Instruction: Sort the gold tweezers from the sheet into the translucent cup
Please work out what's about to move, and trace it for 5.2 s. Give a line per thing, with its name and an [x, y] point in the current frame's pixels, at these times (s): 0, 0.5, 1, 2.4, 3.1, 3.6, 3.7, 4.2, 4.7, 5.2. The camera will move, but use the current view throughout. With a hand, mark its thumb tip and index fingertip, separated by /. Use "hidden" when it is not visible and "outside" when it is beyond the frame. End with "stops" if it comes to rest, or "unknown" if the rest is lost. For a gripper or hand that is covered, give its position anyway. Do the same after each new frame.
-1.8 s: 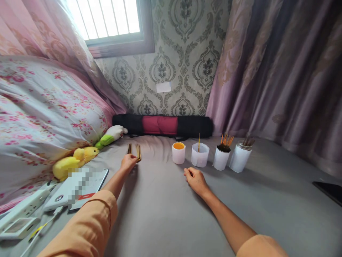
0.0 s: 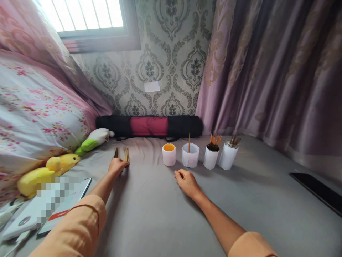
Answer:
gold tweezers: hidden hidden [126, 155] [131, 157] [143, 161] [150, 162] [150, 162] [153, 157] [160, 154] [172, 157]
right hand: [176, 171]/[175, 179] [177, 171]/[175, 178] [176, 171]/[176, 179] [176, 172]/[176, 179] [176, 172]/[175, 179] [176, 172]/[174, 178] [176, 173]/[174, 177] [177, 173]/[174, 176] [176, 172]/[173, 174] [175, 171]/[173, 170]

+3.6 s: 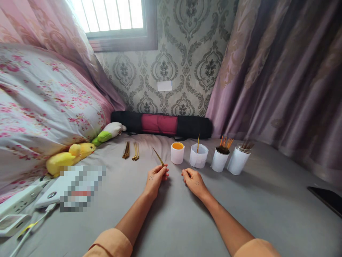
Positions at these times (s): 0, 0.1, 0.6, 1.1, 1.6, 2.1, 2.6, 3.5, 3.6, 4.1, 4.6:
gold tweezers: [159, 158] [160, 158] [162, 153] [169, 151] [181, 155] [187, 164] [188, 165] [190, 166] stops
left hand: [168, 167]/[168, 166] [168, 168]/[168, 166] [168, 170]/[170, 167] [168, 172]/[172, 168] [170, 176]/[174, 171] [171, 178]/[175, 175] [170, 178]/[175, 176] [172, 177]/[175, 175] [172, 176]/[175, 174] [173, 174]/[175, 174] [175, 176]/[178, 177]
right hand: [184, 171]/[181, 176] [183, 171]/[181, 176] [184, 172]/[181, 174] [184, 170]/[181, 172] [184, 169]/[181, 168] [184, 170]/[182, 167] [184, 169]/[182, 168] [186, 168]/[184, 168] stops

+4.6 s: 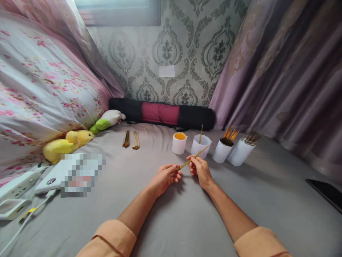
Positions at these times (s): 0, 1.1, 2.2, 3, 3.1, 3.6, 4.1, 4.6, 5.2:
gold tweezers: [193, 158] [192, 159] [193, 160] [194, 159] [193, 159] [193, 159] [198, 155] [211, 145] [216, 132]
left hand: [178, 166]/[181, 167] [182, 173]/[184, 171] [182, 174]/[184, 173] [182, 174]/[184, 172] [182, 174]/[184, 172] [181, 173]/[183, 172] [179, 172]/[183, 170] [177, 170]/[180, 167] [177, 169]/[180, 166]
right hand: [192, 158]/[188, 159] [193, 158]/[188, 159] [205, 148]/[199, 151] [210, 141]/[205, 145] [209, 140]/[204, 145] [207, 141]/[204, 145] [214, 135]/[211, 139] [230, 125]/[226, 129] [235, 114]/[230, 119]

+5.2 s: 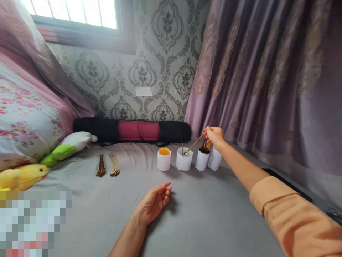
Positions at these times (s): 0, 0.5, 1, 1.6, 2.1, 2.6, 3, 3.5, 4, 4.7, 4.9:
gold tweezers: [194, 143] [192, 145] [190, 146] [188, 149] [185, 149] stops
right hand: [206, 127]/[203, 131] [201, 128]/[198, 131] [192, 132]/[191, 135] [188, 138]/[187, 141] [186, 138]/[185, 142] [187, 139]/[186, 142] [186, 139]/[184, 142] [185, 140]/[184, 144] [187, 140]/[186, 142] [192, 139]/[189, 143] [192, 142]/[189, 146]

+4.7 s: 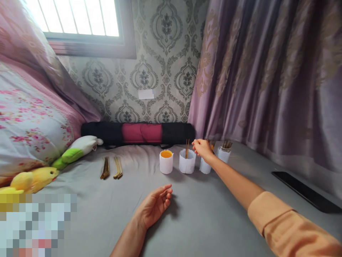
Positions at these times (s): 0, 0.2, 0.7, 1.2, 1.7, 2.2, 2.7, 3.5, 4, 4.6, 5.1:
right hand: [194, 140]/[192, 145] [194, 143]/[191, 148] [181, 161]/[179, 168] [173, 174]/[171, 183] stops

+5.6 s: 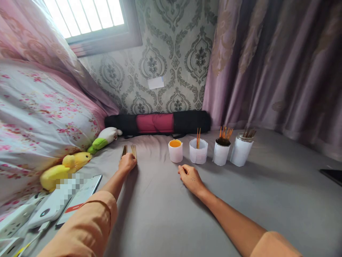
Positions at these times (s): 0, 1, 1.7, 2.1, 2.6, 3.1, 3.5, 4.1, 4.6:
gold tweezers: hidden [136, 152] [139, 153] [142, 155] [147, 158] [152, 160] [155, 160] [157, 156] [160, 151]
left hand: [135, 160]/[136, 160] [139, 156]/[137, 157] [143, 157]/[143, 155] [147, 159]/[147, 158] [154, 164]/[154, 161] [160, 168]/[160, 164] [164, 170]/[166, 167] [165, 172]/[167, 168] [165, 173]/[169, 168]

